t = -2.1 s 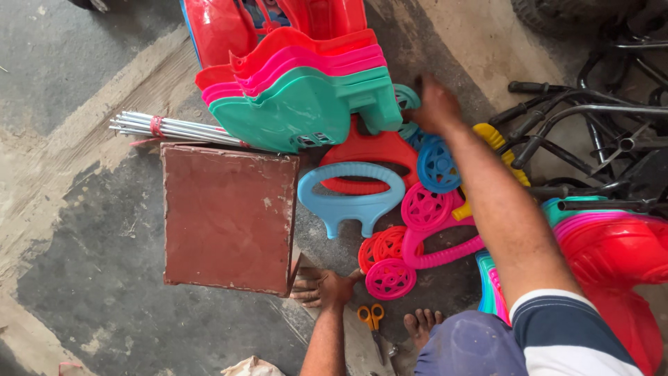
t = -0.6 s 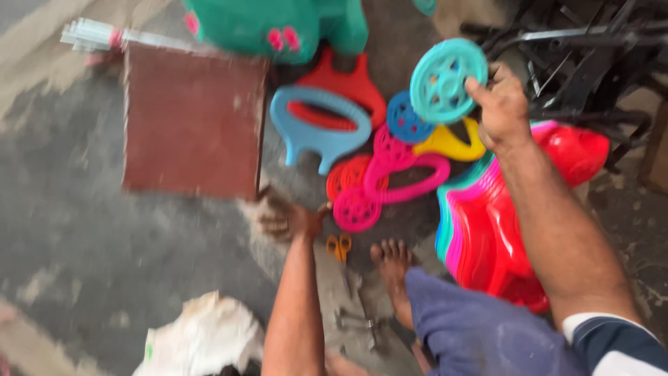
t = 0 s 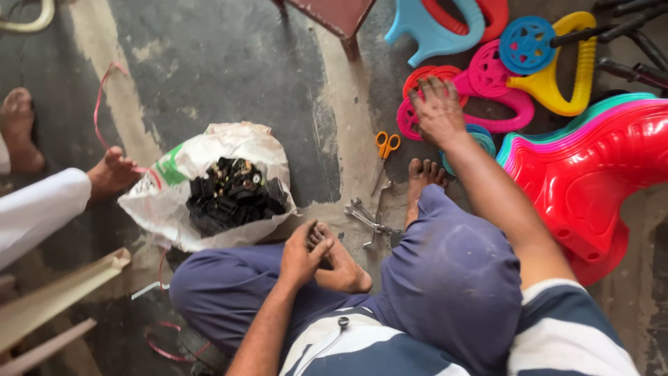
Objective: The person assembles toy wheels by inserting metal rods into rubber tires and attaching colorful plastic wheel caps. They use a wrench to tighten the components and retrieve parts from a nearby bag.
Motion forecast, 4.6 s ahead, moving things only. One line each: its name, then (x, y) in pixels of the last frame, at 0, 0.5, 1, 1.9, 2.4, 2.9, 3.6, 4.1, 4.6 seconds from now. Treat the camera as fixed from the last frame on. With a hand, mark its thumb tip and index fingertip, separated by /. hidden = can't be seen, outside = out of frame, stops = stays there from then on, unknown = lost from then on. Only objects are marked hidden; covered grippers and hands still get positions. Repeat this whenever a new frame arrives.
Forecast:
red plastic wheel cap: (444, 80) (444, 80) (443, 78) (268, 249) (330, 212) (364, 217) (365, 204) (365, 205) (357, 208)
black tire with bent metal rod: hidden hidden (170, 338) (170, 338) (170, 338) (170, 338) (215, 255) (207, 264) (212, 257)
pink plastic wheel cap: (415, 118) (430, 154) (436, 141) stops
left hand: (330, 240)/(314, 218) (342, 223)/(329, 202) (341, 233)/(332, 211) (293, 254)/(299, 222) (246, 272)/(248, 246) (183, 288)/(182, 282) (208, 256)/(208, 262) (221, 257)/(215, 264) (240, 247)/(225, 252)
right hand: (421, 112)/(416, 89) (438, 137)/(446, 125) (442, 79)/(439, 46) (313, 261)/(258, 222) (353, 222)/(338, 214) (379, 214)/(383, 202) (380, 198)/(383, 191) (379, 197)/(375, 188) (372, 199)/(372, 192)

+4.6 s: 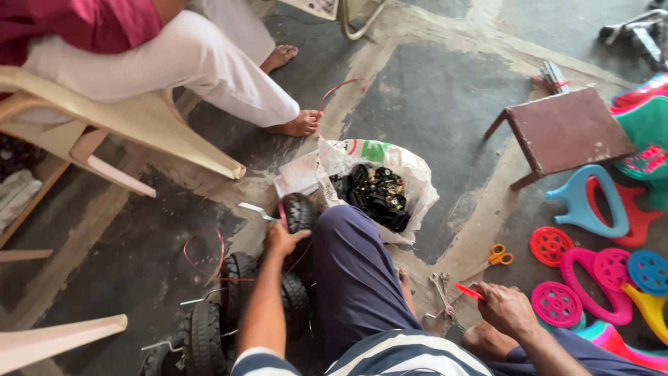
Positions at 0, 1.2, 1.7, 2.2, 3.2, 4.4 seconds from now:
red plastic wheel cap: (469, 292) (450, 222) (442, 233) (425, 220) (429, 212) (365, 225)
black tire with bent metal rod: (299, 214) (376, 209) (402, 238) (376, 215) (315, 222) (326, 226)
left hand: (308, 232)/(282, 224) (345, 244)/(330, 208) (288, 223)/(299, 228) (343, 259)/(316, 190) (343, 245)/(305, 195) (329, 254)/(303, 202)
right hand: (480, 297)/(481, 294) (448, 249)/(446, 243) (448, 242)/(444, 235) (434, 233)/(435, 227) (426, 234)/(427, 221) (353, 294)/(360, 223)

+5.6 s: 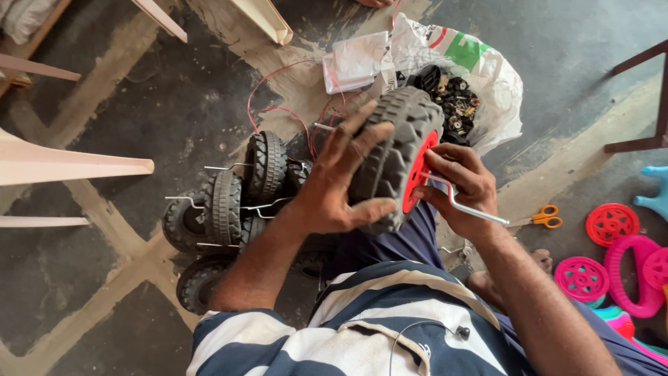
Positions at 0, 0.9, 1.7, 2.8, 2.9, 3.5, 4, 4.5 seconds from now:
red plastic wheel cap: (420, 172) (394, 193) (428, 223) (530, 259) (529, 264) (516, 272) stops
black tire with bent metal rod: (397, 159) (375, 178) (398, 182) (541, 225) (544, 230) (490, 229) (485, 228) (483, 225)
white sack of small parts: (456, 89) (456, 89) (456, 89) (456, 89) (456, 89) (446, 115) (440, 126) (433, 125)
left hand: (391, 204)/(383, 125) (370, 206)/(342, 153) (385, 216)/(363, 157) (540, 258)/(563, 217) (542, 262)/(568, 213) (550, 262)/(554, 225) (550, 263)/(556, 233) (543, 264)/(552, 242)
right hand: (414, 191)/(427, 152) (391, 214)/(401, 178) (418, 238)/(447, 212) (563, 276)/(567, 276) (588, 256)/(594, 256) (479, 126)/(483, 123) (469, 121)/(471, 115) (457, 130)/(466, 122)

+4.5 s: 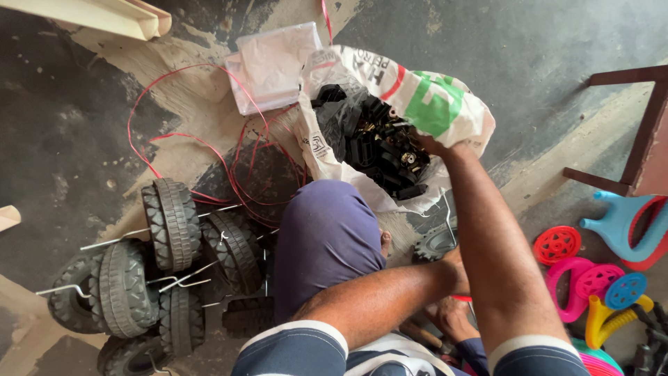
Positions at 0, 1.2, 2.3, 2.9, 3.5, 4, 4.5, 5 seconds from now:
red plastic wheel cap: (461, 298) (468, 289) (535, 326) (520, 324) (547, 319) (547, 347) (535, 347) (538, 365)
black tire with bent metal rod: (436, 244) (440, 241) (513, 304) (500, 301) (516, 287) (500, 298) (489, 303) (479, 309)
left hand: (490, 295)/(502, 268) (498, 293)/(498, 229) (533, 302)/(511, 244) (535, 307)/(507, 245) (537, 285)/(514, 229) (522, 269)/(513, 250) (515, 260)/(505, 262) (507, 263)/(495, 262)
right hand: (416, 129)/(426, 118) (468, 249)/(469, 235) (510, 331)/(540, 311) (497, 325)/(522, 308) (539, 341)/(552, 330) (549, 358)/(547, 345) (537, 361)/(547, 337) outside/(554, 353)

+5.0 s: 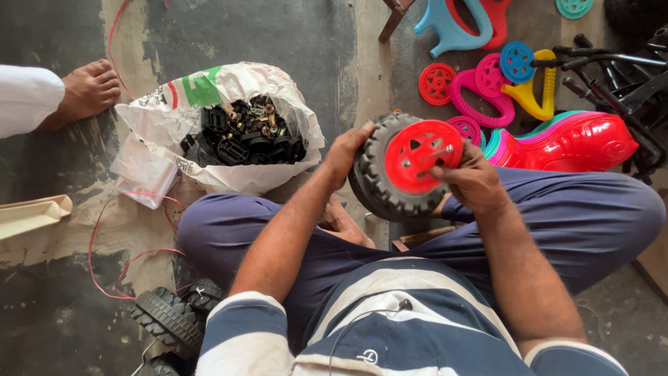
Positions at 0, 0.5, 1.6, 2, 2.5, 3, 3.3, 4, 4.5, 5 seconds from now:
red plastic wheel cap: (423, 157) (441, 128) (397, 158) stops
black tire with bent metal rod: (397, 167) (354, 138) (340, 147) (349, 141) (354, 146) (359, 141) (355, 135) (351, 135) (341, 156) (334, 150)
left hand: (365, 122)/(376, 129) (340, 118)/(316, 111) (343, 130)/(309, 121) (357, 128)/(317, 119) (364, 130)/(324, 122) (369, 132)/(330, 120) (367, 127)/(329, 117) (385, 127)/(368, 131) (375, 128)/(364, 132) (371, 124)/(362, 130)
right hand: (440, 162)/(433, 138) (441, 131)/(446, 127) (411, 145)/(410, 133) (409, 144)/(408, 133) (391, 145)/(394, 135) (387, 141)/(384, 134) (378, 110)/(377, 104) (238, 96)/(230, 82) (235, 117)/(224, 100) (227, 93)/(224, 79)

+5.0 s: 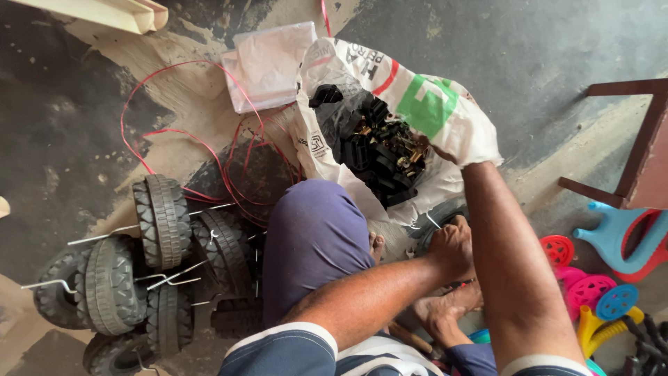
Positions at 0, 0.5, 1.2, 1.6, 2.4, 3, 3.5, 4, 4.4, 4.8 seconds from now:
red plastic wheel cap: (460, 280) (460, 280) (460, 280) (460, 280) (460, 280) outside outside (561, 372) outside outside
black tire with bent metal rod: (430, 226) (432, 224) (472, 255) (465, 254) (472, 265) (495, 280) (501, 286) (495, 294) (500, 299) (500, 301)
small black bushing: hidden (400, 164) (542, 317) hidden hidden hidden hidden hidden hidden hidden
left hand: (485, 254)/(469, 242) (491, 257)/(474, 228) (493, 274)/(476, 208) (486, 260)/(471, 205) (500, 265)/(476, 214) (517, 262)/(493, 227) (523, 273)/(496, 230) (519, 271)/(500, 240) (520, 278)/(510, 251) (520, 282)/(509, 251)
right hand: (430, 108)/(437, 86) (406, 172)/(403, 157) (536, 327)/(554, 326) (455, 322)/(459, 313) (481, 292)/(492, 283) outside outside (523, 365)/(546, 356) (525, 371)/(574, 371) (522, 366)/(562, 359)

